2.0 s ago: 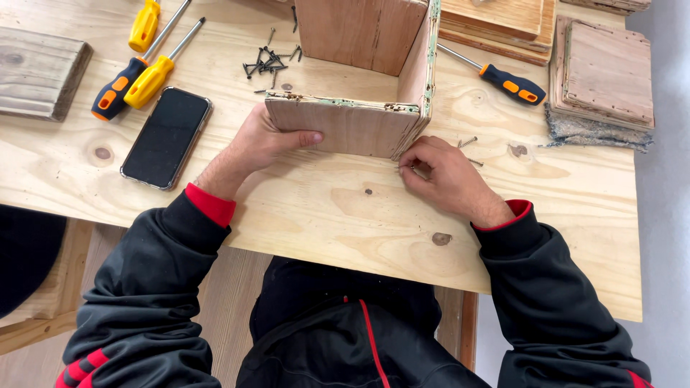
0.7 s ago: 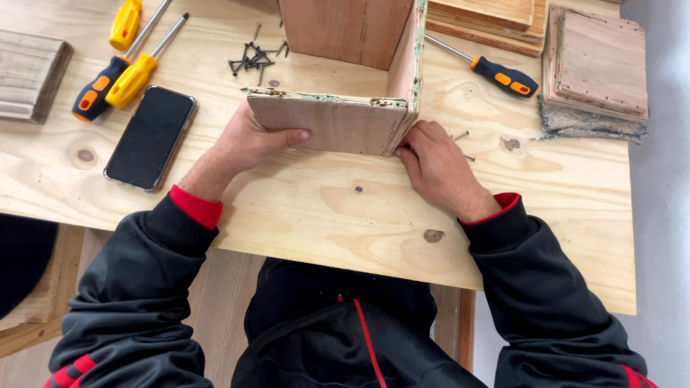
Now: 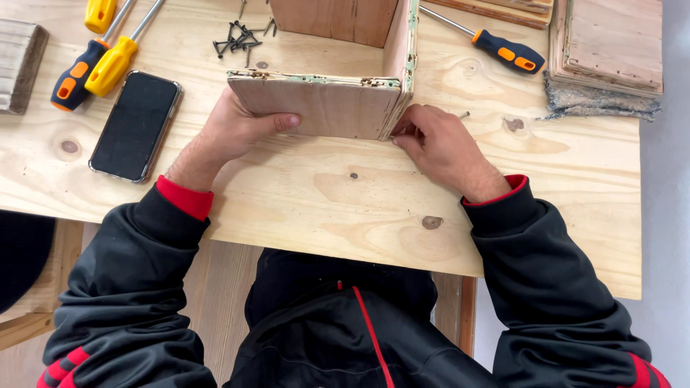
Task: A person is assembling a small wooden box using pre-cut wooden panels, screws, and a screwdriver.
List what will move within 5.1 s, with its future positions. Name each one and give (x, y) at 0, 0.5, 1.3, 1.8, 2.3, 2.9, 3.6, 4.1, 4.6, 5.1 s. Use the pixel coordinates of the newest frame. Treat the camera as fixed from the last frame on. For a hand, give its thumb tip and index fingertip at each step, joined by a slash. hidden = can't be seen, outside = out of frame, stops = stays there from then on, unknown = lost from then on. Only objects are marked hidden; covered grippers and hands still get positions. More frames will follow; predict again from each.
small metal screw: hidden hidden (430, 151) (424, 120) (420, 106) (409, 108) (415, 109) stops
right hand: (399, 138)/(399, 129) (388, 135)/(395, 133) (435, 158)/(431, 140) (423, 129)/(423, 121) (425, 105)/(433, 95) (417, 99)/(419, 101) (433, 92)/(415, 114) (424, 105)/(414, 111) (415, 112)/(415, 101) (418, 113)/(419, 105)

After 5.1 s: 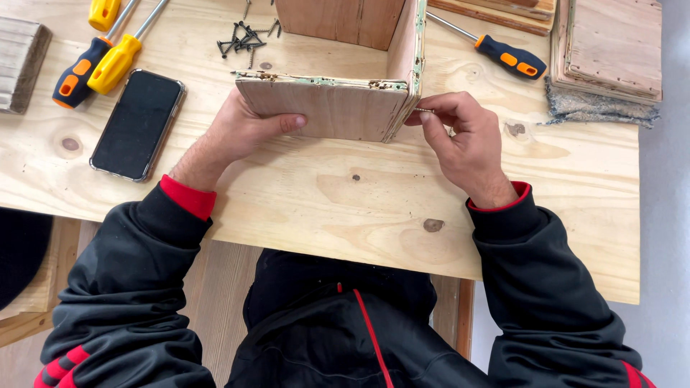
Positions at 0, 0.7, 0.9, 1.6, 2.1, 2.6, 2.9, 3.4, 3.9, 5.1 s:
partly assembled wooden box: (335, 68) (336, 65) (337, 63) (337, 49) (336, 49) (334, 50) (335, 49) stops
right hand: (423, 115)/(424, 107) (430, 99)/(414, 126) (426, 101)/(411, 127) (425, 103)/(415, 120) (431, 97)/(417, 124) (432, 98)/(415, 119) (431, 95)/(415, 128) (423, 104)/(411, 122) (426, 100)/(410, 127) (499, 71)/(511, 49)

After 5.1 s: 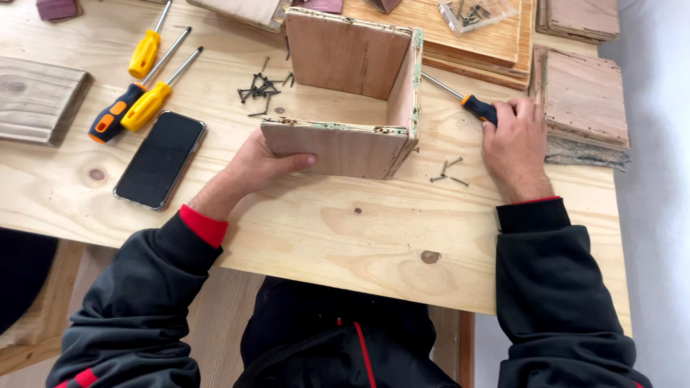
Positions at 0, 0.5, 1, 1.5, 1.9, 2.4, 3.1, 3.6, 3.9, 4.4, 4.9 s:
black and orange screwdriver: (475, 106) (525, 130) (514, 155) (511, 157) (514, 158) stops
right hand: (486, 122)/(495, 104) (548, 144)/(556, 130) (538, 163)/(545, 145) (534, 166)/(538, 146) (540, 166)/(548, 145) (586, 156)/(578, 148) (611, 148)/(574, 153) (592, 162)/(588, 147) (614, 150)/(573, 167) (604, 152)/(583, 153) (602, 155)/(594, 149)

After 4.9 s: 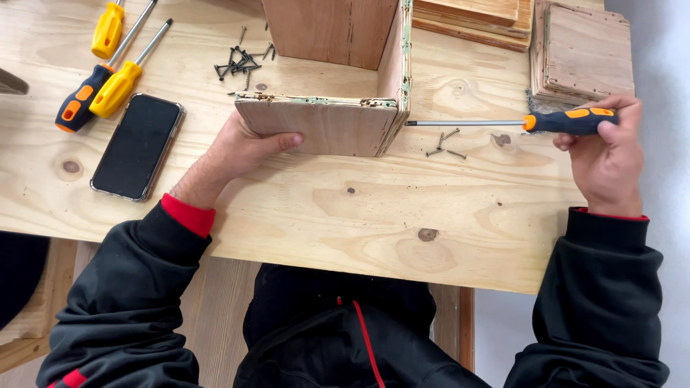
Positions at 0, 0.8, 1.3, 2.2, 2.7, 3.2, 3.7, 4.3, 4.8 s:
black and orange screwdriver: (515, 123) (514, 127) (510, 129) (510, 129) (510, 130) (508, 129) (509, 132) (497, 100) (489, 124)
right hand: (607, 117)/(599, 111) (624, 115)/(585, 122) (609, 116)/(578, 129) (609, 119)/(583, 127) (611, 117)/(587, 125) (607, 121)/(586, 123) (599, 117)/(591, 129) (535, 111)/(541, 99) (427, 157)/(426, 148)

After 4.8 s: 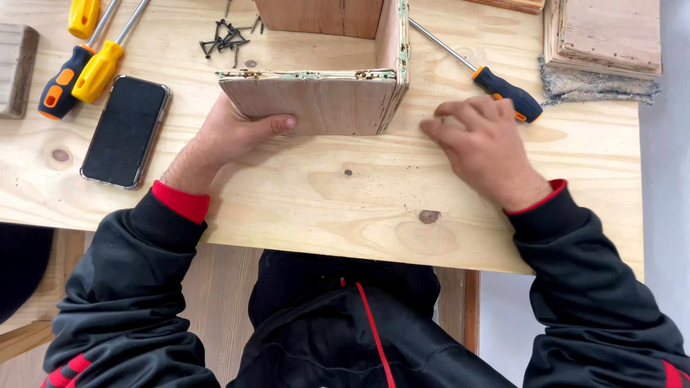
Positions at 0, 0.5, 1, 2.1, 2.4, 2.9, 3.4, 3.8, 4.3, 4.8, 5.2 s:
partly assembled wooden box: (319, 63) (309, 59) (294, 66) (310, 63) (312, 56) (313, 55) (314, 56) (314, 55) (314, 55) (311, 51) (307, 46)
small metal screw: hidden hidden hidden (428, 82) (418, 77) (418, 82) (415, 87) stops
left hand: (294, 122)/(291, 97) (276, 106)/(275, 85) (236, 93)/(250, 56) (194, 65)/(292, 95) (375, 86)/(376, 105) (386, 70)/(385, 68) (386, 76)/(384, 70) (387, 84)/(384, 78) (386, 84)/(391, 87) (389, 80)/(399, 95) (397, 77)/(411, 104)
right hand: (430, 132)/(428, 122) (435, 128)/(435, 128) (438, 116)/(422, 114) (426, 86)/(426, 71) (436, 74)/(445, 67) (430, 77)/(442, 75) (423, 79)/(425, 86) (446, 67)/(408, 112) (440, 69)/(406, 124) (432, 71)/(408, 110) (428, 75)/(410, 104)

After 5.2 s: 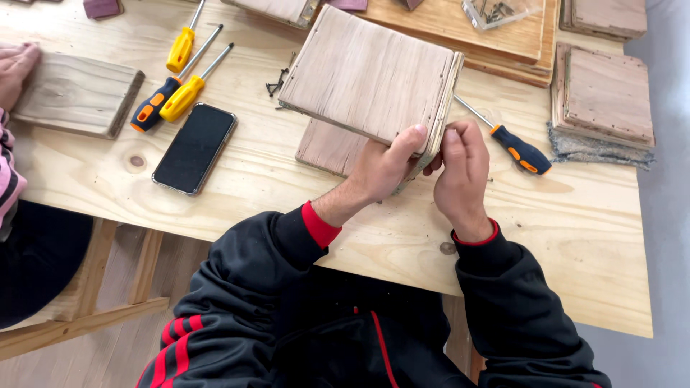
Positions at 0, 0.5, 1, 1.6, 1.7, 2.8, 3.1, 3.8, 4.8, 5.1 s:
black and orange screwdriver: (503, 135) (503, 135) (515, 136) (537, 162) (536, 165) (536, 168) (537, 166) (552, 164) stops
left hand: (439, 125)/(444, 147) (428, 131)/(422, 132) (416, 130)/(409, 141) (416, 128)/(400, 163) (416, 129)/(398, 160) (417, 129)/(397, 162) (416, 129)/(401, 165) (420, 132)/(406, 167) (417, 130)/(403, 167) (418, 131)/(400, 161)
right hand: (460, 126)/(442, 147) (541, 132)/(507, 97) (517, 156)/(535, 139) (562, 180)/(566, 161) (565, 181)/(567, 162) (565, 184)/(569, 164) (567, 182)/(571, 164) (661, 173)/(621, 165) (661, 185)/(622, 173) (648, 185)/(634, 174)

